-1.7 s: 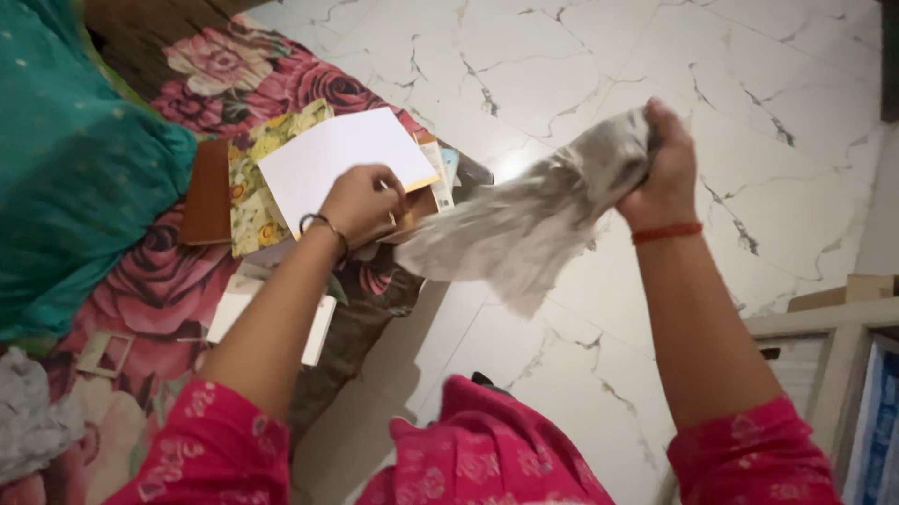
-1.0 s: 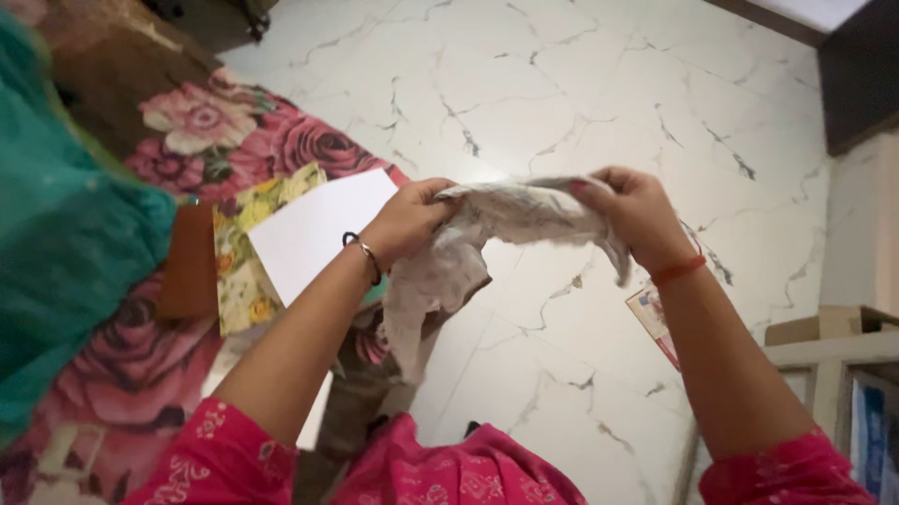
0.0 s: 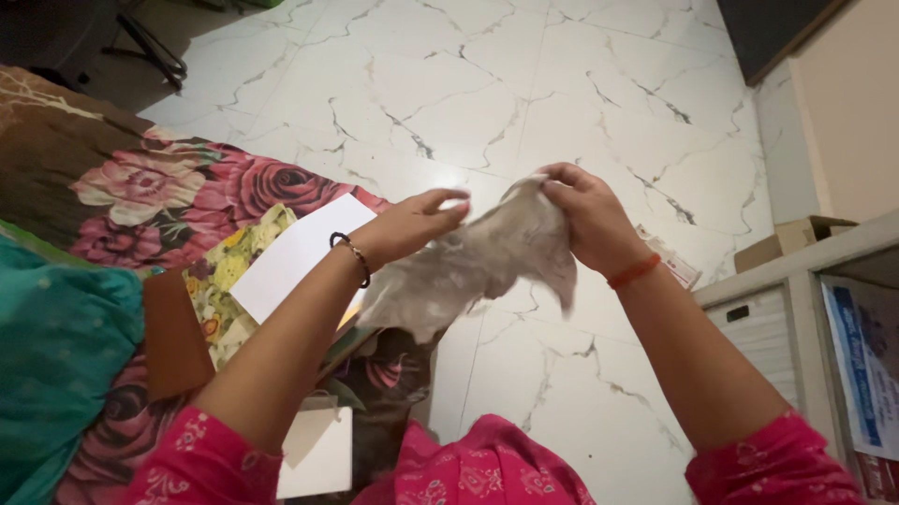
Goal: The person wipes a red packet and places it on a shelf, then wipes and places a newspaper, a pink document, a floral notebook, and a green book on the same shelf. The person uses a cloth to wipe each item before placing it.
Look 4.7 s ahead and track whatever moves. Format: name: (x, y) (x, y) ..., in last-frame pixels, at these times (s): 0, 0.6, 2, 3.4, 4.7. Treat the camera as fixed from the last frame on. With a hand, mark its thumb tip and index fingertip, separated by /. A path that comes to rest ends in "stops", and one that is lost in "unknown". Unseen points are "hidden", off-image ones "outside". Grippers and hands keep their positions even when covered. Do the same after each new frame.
grey-white cleaning cloth: (485, 255) (492, 240) (523, 230) (620, 324) (612, 256)
pink document with white back and yellow spine: (302, 264) (302, 264) (328, 269) (544, 173) (555, 248)
left hand: (467, 211)/(467, 200) (486, 162)/(476, 181) (288, 296)/(269, 297) (462, 173)/(434, 163) (518, 236)/(520, 234)
right hand: (545, 183)/(533, 180) (562, 218)/(563, 226) (529, 212)/(525, 197) (621, 234)/(609, 226) (660, 309)/(642, 300)

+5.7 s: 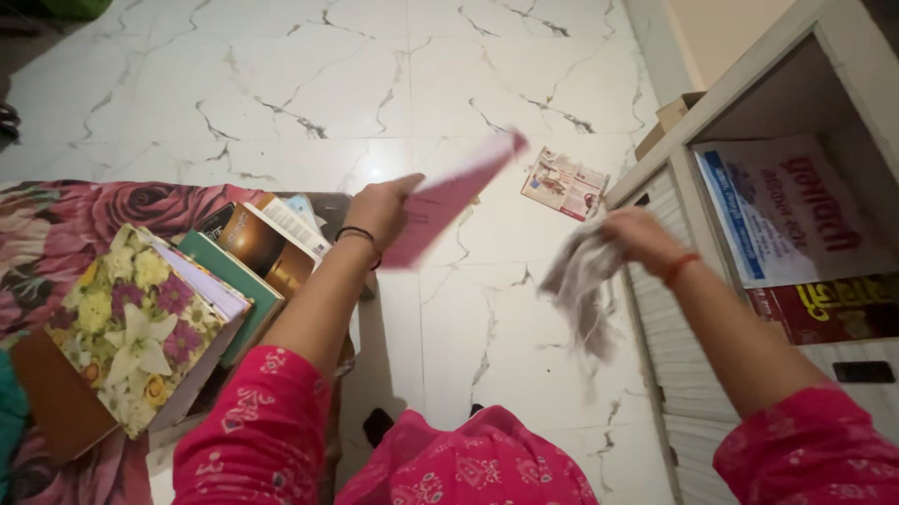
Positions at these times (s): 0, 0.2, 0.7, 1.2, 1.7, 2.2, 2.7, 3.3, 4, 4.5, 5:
grey-white cleaning cloth: (583, 281) (665, 201) (548, 303) (555, 248) (617, 225) outside (690, 231) (622, 252) (600, 235) outside (707, 231)
pink document with white back and yellow spine: (447, 199) (390, 187) (428, 221) (428, 212) (469, 215) (516, 201) (506, 186) (503, 170) (500, 170) (510, 109) (492, 142)
left hand: (397, 202)/(417, 186) (408, 214)/(436, 199) (427, 205)/(441, 194) (410, 194)/(407, 201) (451, 213)/(474, 192) (500, 171)/(500, 144) (495, 146)/(498, 128) (495, 132)/(498, 114) (487, 137)/(490, 130) (495, 167)/(506, 162) (489, 163)/(501, 153)
right hand: (606, 229)/(601, 235) (763, 165)/(761, 146) (572, 261)/(558, 259) (582, 227)/(591, 218) (683, 183)/(660, 186) (836, 181)/(839, 181) (751, 215)/(749, 209) (638, 213)/(634, 235) (614, 230)/(628, 252) outside (673, 203)/(685, 206)

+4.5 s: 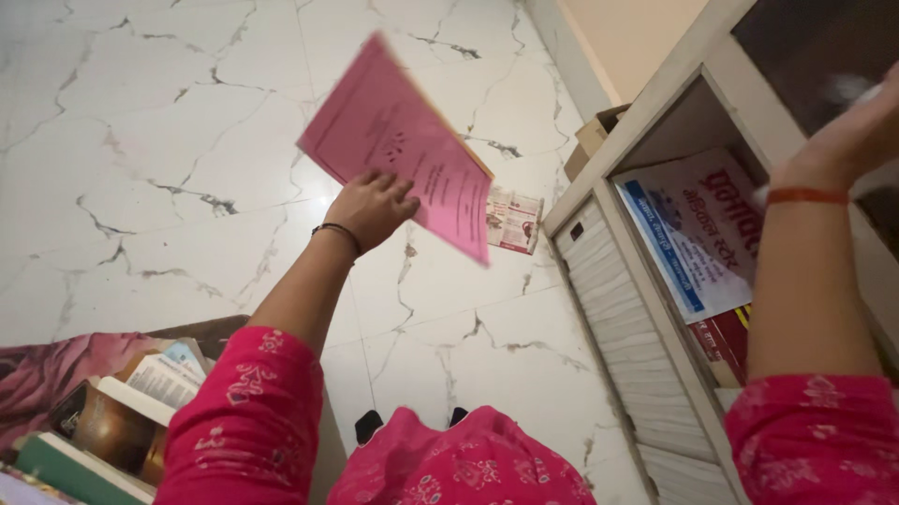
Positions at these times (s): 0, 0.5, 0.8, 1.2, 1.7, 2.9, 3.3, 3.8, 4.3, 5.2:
grey-white cleaning cloth: (850, 93) (605, 228) (558, 217) (544, 250) (511, 323) (180, 396) (180, 396) (180, 396) hidden hidden
pink document with white back and yellow spine: (400, 151) (390, 187) (424, 185) (482, 169) (448, 159) (473, 195) (527, 206) (597, 206) (703, 190) (738, 222)
left hand: (400, 210)/(411, 201) (392, 208)/(402, 195) (386, 189)/(386, 187) (419, 160)/(427, 159) (443, 152)/(465, 146) (341, 243)/(308, 252) (486, 190)/(480, 174) (548, 212)/(525, 181) (586, 177)/(574, 166) (665, 211)/(673, 192)
right hand: outside/(879, 79) (577, 204)/(590, 203) (576, 177)/(587, 202) (642, 141)/(561, 169) (541, 132)/(509, 131) (496, 183)/(485, 182) (596, 198)/(574, 205) (665, 240)/(665, 232) (733, 243)/(751, 226) (743, 263)/(745, 261)

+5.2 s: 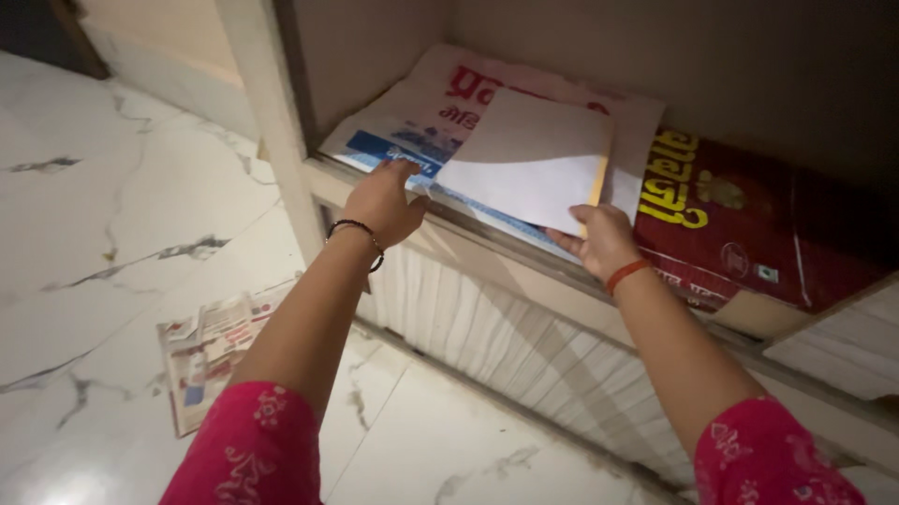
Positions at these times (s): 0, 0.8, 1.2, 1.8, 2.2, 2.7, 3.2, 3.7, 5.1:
pink document with white back and yellow spine: (527, 157) (468, 82) (440, 105) (429, 109) (427, 100) (432, 96) (441, 101) (441, 101) hidden
left hand: (425, 203)/(416, 169) (413, 215)/(397, 202) (419, 215)/(402, 191) (417, 216)/(402, 195) (417, 213)/(401, 188) (419, 205)/(408, 180) (336, 261)/(313, 196) (173, 318)/(136, 302) unknown
right hand: (574, 209)/(571, 205) (513, 136)/(509, 121) (474, 162)/(489, 141) (455, 144)/(464, 157) (455, 149)/(463, 151) (463, 150)/(470, 140) (464, 161)/(466, 145) (338, 150)/(339, 146) unknown

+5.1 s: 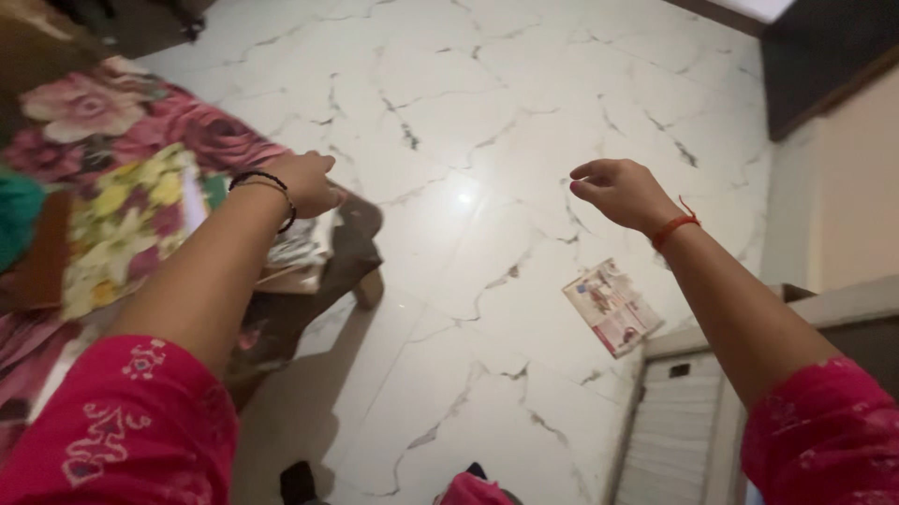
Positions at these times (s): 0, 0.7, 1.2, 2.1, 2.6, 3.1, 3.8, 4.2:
floral notebook: (126, 231) (126, 231) (126, 231) (135, 236) (119, 177) (173, 204) (221, 293) (193, 194)
left hand: (342, 199)/(327, 172) (159, 264)/(155, 236) (142, 283)/(134, 267) (143, 280)/(153, 303) (155, 242)/(152, 231) (194, 253)/(179, 225) (205, 319)/(212, 323) (180, 264)/(176, 224)
right hand: (575, 187)/(574, 179) (326, 210)/(324, 207) (304, 236)/(315, 182) (212, 228)/(235, 230) (258, 192)/(279, 173) (273, 224)/(280, 203) (307, 280)/(313, 278) (299, 230)/(294, 202)

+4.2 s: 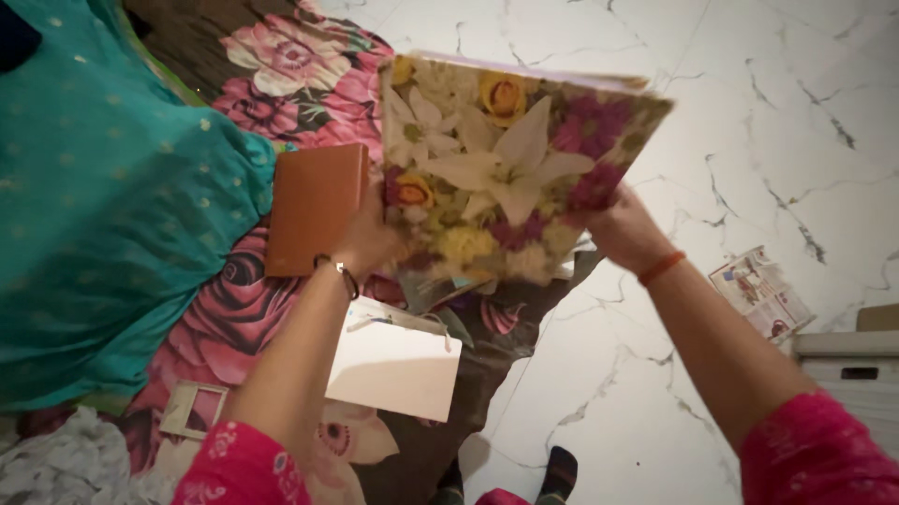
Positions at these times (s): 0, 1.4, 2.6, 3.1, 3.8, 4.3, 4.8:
grey-white cleaning cloth: hidden hidden (545, 180) (514, 250) (661, 199) (703, 292) (528, 201)
floral notebook: (506, 168) (528, 202) (433, 216) (497, 186) (603, 230) (543, 169) (519, 243)
left hand: (407, 227)/(405, 182) (453, 158)/(423, 167) (401, 229)/(371, 204) (462, 200)/(440, 176) (573, 233)/(553, 185) (538, 187)/(511, 127) (538, 284)/(557, 279)
right hand: (565, 216)/(560, 180) (606, 176)/(597, 182) (564, 208)/(576, 196) (487, 247)/(479, 195) (691, 149)/(665, 143) (707, 250)/(712, 278) (484, 206)/(489, 174)

